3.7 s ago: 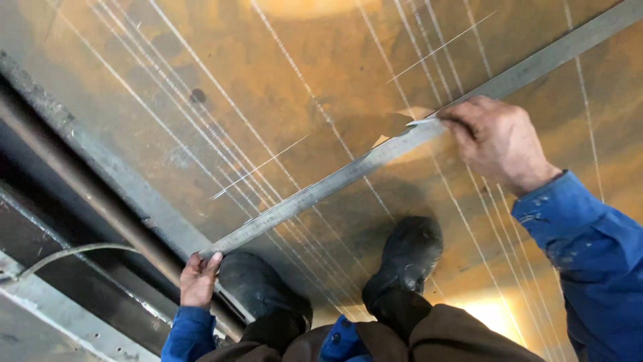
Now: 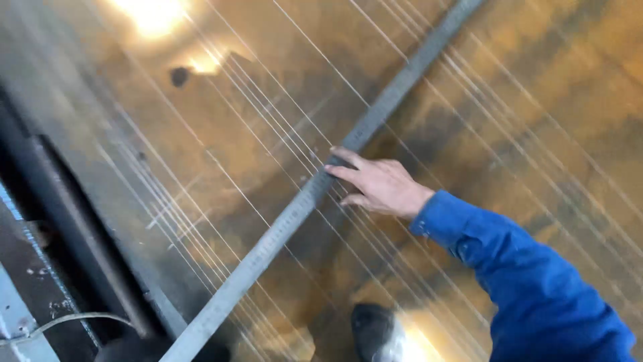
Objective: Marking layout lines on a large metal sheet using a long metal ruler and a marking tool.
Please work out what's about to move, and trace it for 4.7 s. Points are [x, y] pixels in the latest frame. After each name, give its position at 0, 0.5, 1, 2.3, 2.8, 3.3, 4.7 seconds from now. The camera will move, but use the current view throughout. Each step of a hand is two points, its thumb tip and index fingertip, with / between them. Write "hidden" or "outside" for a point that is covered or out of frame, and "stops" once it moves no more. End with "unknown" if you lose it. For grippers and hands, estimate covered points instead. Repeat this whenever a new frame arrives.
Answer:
long steel ruler: [347, 151] [371, 187] [383, 231] hidden hidden hidden outside
right hand: [344, 207]/[328, 174] [346, 237]/[340, 214] [350, 280]/[347, 255] outside outside outside outside

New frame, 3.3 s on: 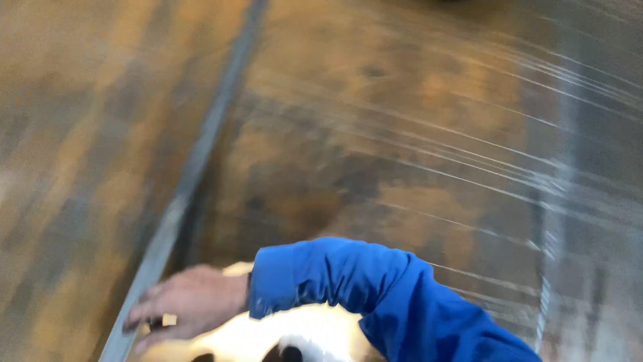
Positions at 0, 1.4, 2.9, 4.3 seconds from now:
long steel ruler: hidden [301, 217] [305, 243] [317, 288]
white chalk marking stick: hidden [320, 248] hidden [381, 320]
right hand: [154, 345]/[138, 321] [307, 244]/[308, 233] [231, 358]/[227, 343] [363, 326]/[360, 308]

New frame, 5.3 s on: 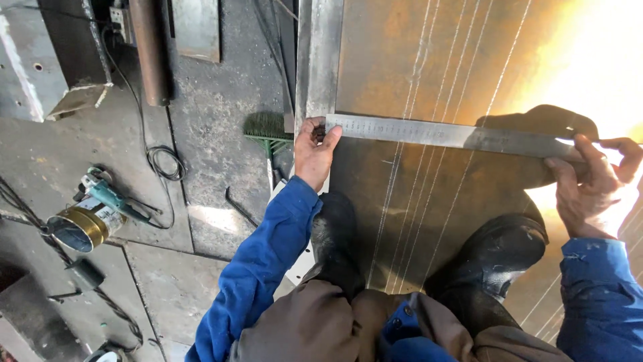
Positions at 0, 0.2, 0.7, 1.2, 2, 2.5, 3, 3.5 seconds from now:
long steel ruler: [492, 141] [499, 141] [497, 142] [500, 141] [516, 140] [508, 138] [538, 146] [577, 162]
white chalk marking stick: [571, 144] [570, 145] [573, 144] [572, 141] [414, 111] [405, 111] [611, 128] outside
left hand: [339, 130]/[330, 122] [338, 130]/[328, 122] [339, 130]/[330, 123] [339, 129]/[328, 123] [340, 125]/[336, 123] [341, 124]/[337, 122] [339, 129]/[331, 130] [324, 132]/[321, 134]
right hand: [556, 163]/[576, 150] [557, 165]/[577, 151] [557, 164]/[576, 147] [554, 157]/[576, 140] [417, 110]/[419, 101] [408, 114]/[412, 107] [611, 134]/[620, 123] outside

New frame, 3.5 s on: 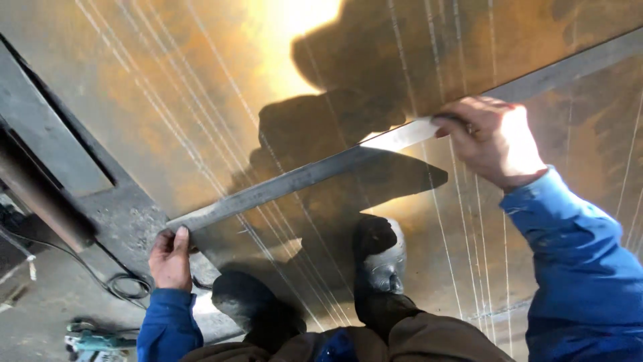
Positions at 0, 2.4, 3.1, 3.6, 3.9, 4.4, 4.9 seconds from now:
long steel ruler: [412, 133] hidden [395, 135] [336, 199] [340, 196] [412, 165] [456, 147]
white chalk marking stick: [437, 120] [424, 205] hidden hidden hidden hidden hidden
right hand: [444, 119]/[442, 117] [434, 216]/[430, 200] [352, 217]/[338, 205] [415, 174]/[427, 155] [425, 169]/[435, 151] [399, 190]/[415, 168] [406, 188]/[422, 161]

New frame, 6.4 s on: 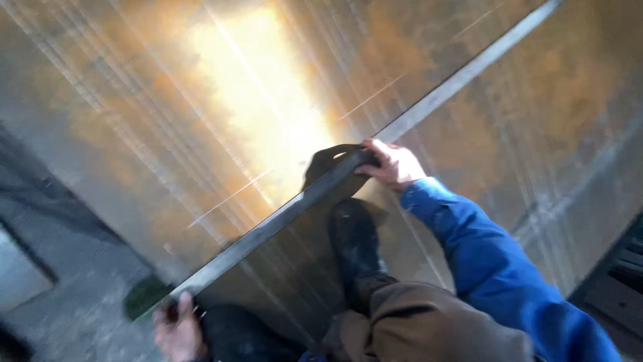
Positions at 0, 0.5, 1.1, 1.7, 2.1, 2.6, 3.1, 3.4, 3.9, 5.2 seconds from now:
long steel ruler: [382, 139] [298, 192] [292, 191] [292, 193] [289, 196] [282, 204] [276, 209] [279, 206] [322, 179] [323, 178]
white chalk marking stick: hidden hidden hidden hidden hidden [273, 226] [226, 263] [220, 265] [338, 189] [371, 171]
left hand: [185, 294]/[180, 291] [176, 284]/[168, 284] [165, 284]/[159, 285] [171, 281]/[166, 281] [176, 278]/[170, 278] [176, 276]/[170, 278] [178, 277]/[171, 277] [178, 276]/[172, 277] [181, 280]/[172, 285] [172, 288]/[165, 287]
right hand: [363, 169]/[366, 147] [367, 157]/[370, 140] [369, 149]/[366, 146] [363, 154]/[355, 145] unknown

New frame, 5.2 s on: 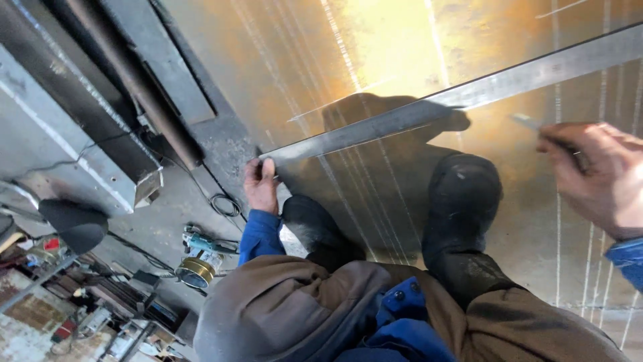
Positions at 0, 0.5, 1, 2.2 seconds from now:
long steel ruler: [462, 98] [425, 108] [409, 113] [520, 81]
white chalk marking stick: [528, 124] [319, 164] [300, 167] [578, 95]
right hand: [546, 139]/[547, 131] [339, 180]/[329, 167] [323, 181]/[304, 171] [601, 118]/[598, 106]

